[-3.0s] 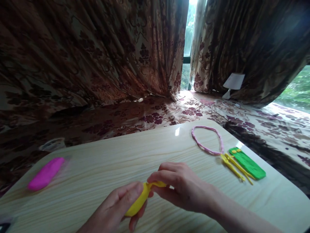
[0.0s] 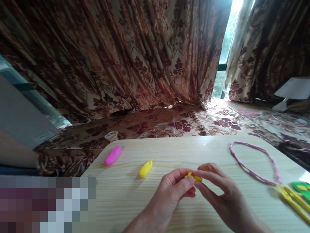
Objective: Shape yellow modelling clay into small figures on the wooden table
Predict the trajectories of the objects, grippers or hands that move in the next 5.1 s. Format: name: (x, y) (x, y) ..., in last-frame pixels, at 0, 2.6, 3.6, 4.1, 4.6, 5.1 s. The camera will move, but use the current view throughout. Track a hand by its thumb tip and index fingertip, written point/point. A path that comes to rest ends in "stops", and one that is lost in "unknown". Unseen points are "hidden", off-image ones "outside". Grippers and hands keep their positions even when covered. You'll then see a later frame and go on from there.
small round yellow clay piece: (194, 177) hidden (177, 202) hidden hidden hidden
left hand: (194, 178)/(199, 177) (168, 168)/(189, 161) (165, 163)/(185, 157) (166, 161)/(188, 155) (178, 168)/(199, 162) (177, 165)/(191, 155)
right hand: (199, 186)/(190, 174) (166, 198)/(151, 172) (172, 205)/(160, 175) (169, 230)/(158, 196) (175, 204)/(160, 182) (161, 214)/(155, 178)

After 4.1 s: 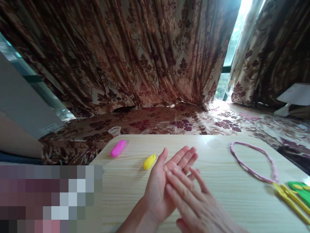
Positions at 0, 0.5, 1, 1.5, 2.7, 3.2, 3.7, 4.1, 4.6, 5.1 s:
left hand: (171, 152)/(191, 148) (182, 159)/(202, 154) (181, 156)/(194, 148) unknown
right hand: (173, 210)/(163, 181) (178, 190)/(166, 169) (167, 196)/(161, 166) (179, 177)/(172, 158) (201, 184)/(195, 166) (201, 188)/(197, 169) (201, 189)/(196, 168) (201, 190)/(196, 170) (201, 189)/(195, 169) (202, 182)/(195, 171)

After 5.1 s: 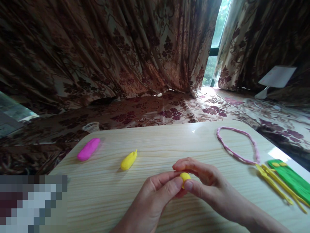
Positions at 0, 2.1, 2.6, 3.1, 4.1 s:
small round yellow clay piece: (185, 179) hidden hidden (191, 201) (178, 185)

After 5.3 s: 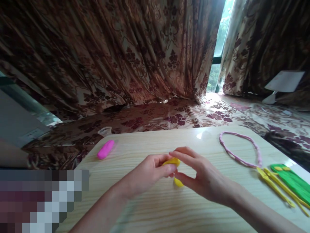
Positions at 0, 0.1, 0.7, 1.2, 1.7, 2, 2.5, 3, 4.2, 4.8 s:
large yellow clay lump: (171, 163) (177, 169) (178, 172) (175, 169) (178, 168) (176, 168) (174, 168) (165, 160) (167, 161) (158, 157)
small yellow clay piece: hidden hidden hidden hidden (190, 163) (186, 163) (187, 164) (205, 145) (192, 155) (203, 148)
left hand: (175, 167)/(181, 164) (181, 168)/(191, 169) (179, 165)/(188, 168) (171, 159)/(181, 174) (179, 172)/(184, 163) (174, 161)/(182, 176) (175, 163)/(181, 174) (172, 162)/(172, 157) (173, 163)/(173, 157) (167, 157)/(164, 154)
right hand: (180, 176)/(171, 158) (177, 178)/(167, 167) (180, 177)/(175, 178) (186, 181)/(178, 153) (185, 165)/(188, 178) (187, 175)/(182, 153) (186, 176)/(180, 159) (203, 142)/(198, 148) (189, 156)/(183, 152) (198, 147)/(193, 144)

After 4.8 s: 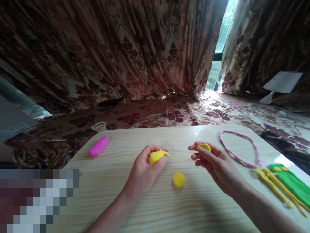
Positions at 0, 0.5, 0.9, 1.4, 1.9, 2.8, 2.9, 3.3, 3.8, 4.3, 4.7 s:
large yellow clay lump: (156, 157) (157, 155) (141, 152) (137, 154) stops
small yellow clay piece: (204, 148) (211, 147) (208, 156) (190, 157) (180, 162) (183, 166) (185, 163) (185, 162) (183, 164) (182, 164) (185, 165)
left hand: (165, 156)/(163, 153) (165, 157)/(163, 152) (147, 153)/(145, 148) (185, 156)/(195, 155) (181, 159)/(181, 156) (181, 160)/(189, 160) (183, 161)/(193, 162) (185, 164)/(192, 168) (181, 161)/(189, 164) (184, 164)/(190, 163) (180, 161)/(189, 166)
right hand: (200, 146)/(194, 143) (200, 145)/(196, 146) (203, 143)/(200, 157) (192, 164)/(189, 144) (195, 164)/(193, 144) (187, 169)/(182, 163) (187, 166)/(186, 164) (190, 165)/(184, 156) (192, 168)/(183, 156) (190, 166)/(183, 160) (188, 170)/(182, 162)

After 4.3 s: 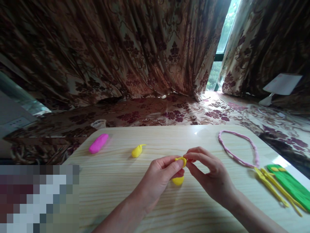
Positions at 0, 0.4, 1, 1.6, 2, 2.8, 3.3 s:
small yellow clay piece: (181, 161) (184, 162) (181, 160) (185, 163) (187, 170) (187, 167) hidden
left hand: (184, 162)/(190, 161) (179, 159)/(188, 164) (177, 155)/(187, 164) (181, 159)/(192, 165) (184, 164)/(184, 185) (182, 161)/(194, 173) (161, 168)/(185, 159)
right hand: (189, 164)/(183, 157) (187, 167)/(182, 159) (189, 167)/(183, 165) (189, 168)/(181, 158) (187, 180)/(178, 159) (189, 164)/(185, 164) (167, 229)/(158, 185)

